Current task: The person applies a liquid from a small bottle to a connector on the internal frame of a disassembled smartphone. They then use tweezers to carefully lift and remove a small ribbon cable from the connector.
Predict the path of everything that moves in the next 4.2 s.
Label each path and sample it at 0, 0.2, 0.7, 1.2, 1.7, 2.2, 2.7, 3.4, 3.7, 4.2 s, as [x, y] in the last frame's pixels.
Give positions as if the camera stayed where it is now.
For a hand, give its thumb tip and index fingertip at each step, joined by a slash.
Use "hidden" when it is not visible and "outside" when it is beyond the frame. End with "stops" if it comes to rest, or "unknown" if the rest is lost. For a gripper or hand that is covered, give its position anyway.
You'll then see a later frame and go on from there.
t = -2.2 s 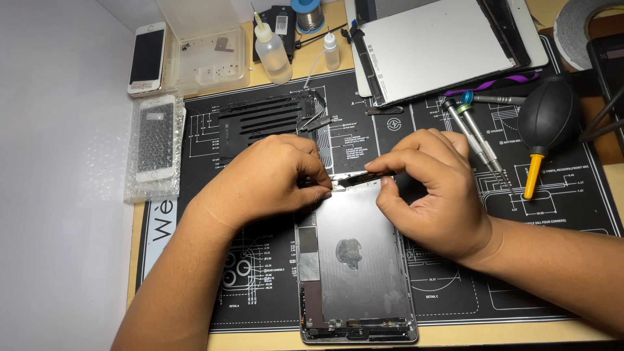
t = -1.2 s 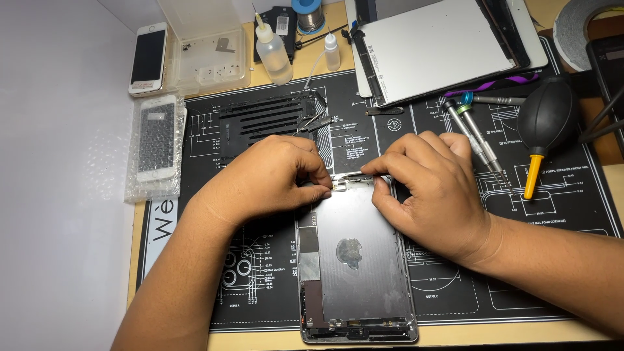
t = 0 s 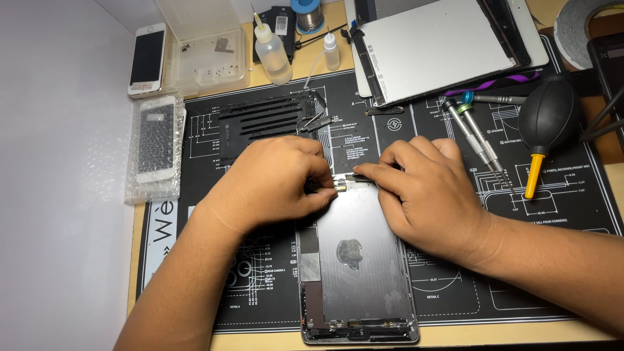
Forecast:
flat black metal pry tool: [360, 178] [359, 178] [352, 186] [359, 178] [369, 193] [352, 194] [352, 191] [348, 195] stops
left hand: [327, 192]/[318, 190] [324, 193]/[320, 193] [333, 195]/[331, 176] [328, 174]/[321, 172] [317, 178]/[314, 167] [319, 175]/[315, 177] [319, 176]/[315, 178] [318, 178]/[312, 183] [332, 196]/[331, 180] [336, 192]/[323, 184]
right hand: [386, 182]/[356, 169] [383, 181]/[360, 169] [371, 191]/[352, 176] [375, 183]/[361, 173] [366, 197]/[366, 186] [354, 194]/[358, 193] [356, 193]/[356, 186] [360, 197]/[348, 187] [349, 207]/[346, 180] [353, 209]/[354, 195]

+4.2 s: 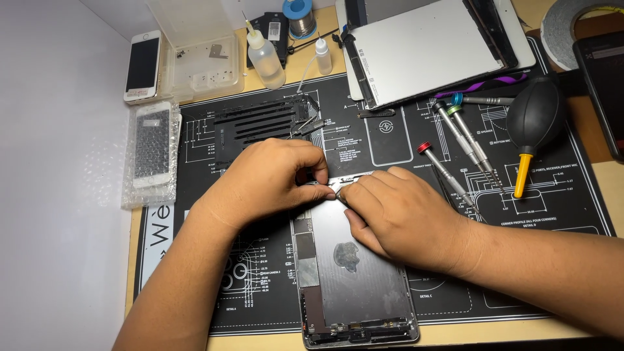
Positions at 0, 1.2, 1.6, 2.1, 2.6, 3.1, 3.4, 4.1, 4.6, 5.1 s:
flat black metal pry tool: [341, 197] [344, 199] [342, 197] [340, 195] [341, 194] [341, 193] [342, 198] [346, 185] stops
right hand: [347, 211]/[347, 196] [353, 217]/[345, 198] [352, 213]/[343, 195] [356, 213]/[344, 192] [357, 215]/[345, 191] [362, 215]/[348, 190] [367, 212]/[352, 191] [372, 194]/[354, 176] [374, 195]/[357, 175] [377, 192]/[357, 174]

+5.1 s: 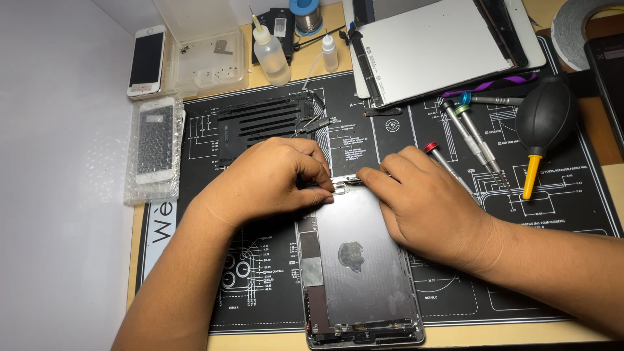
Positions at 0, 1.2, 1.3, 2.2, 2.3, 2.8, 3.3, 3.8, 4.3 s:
open gray tablet housing with Apple logo: [356, 259] [355, 259] [355, 259] [355, 259] [355, 259] [355, 259] [356, 252] [356, 239] [356, 238]
flat black metal pry tool: [355, 181] [368, 232] [368, 232] [363, 211] [363, 207] [369, 207] [405, 206] [440, 201] [442, 200]
left hand: [330, 199]/[329, 193] [329, 179]/[330, 179] [329, 179]/[330, 179] [328, 179]/[329, 179] [329, 178]/[326, 179] [326, 181]/[324, 179] [323, 169]/[336, 169] [353, 162]/[344, 156] [347, 174]/[343, 153]
right hand: [382, 192]/[362, 174] [377, 224]/[341, 181] [376, 222]/[341, 182] [369, 199]/[372, 198] [368, 200]/[379, 199] [374, 212]/[389, 199] [370, 186]/[407, 205] [382, 177]/[435, 205] [381, 179]/[436, 203]

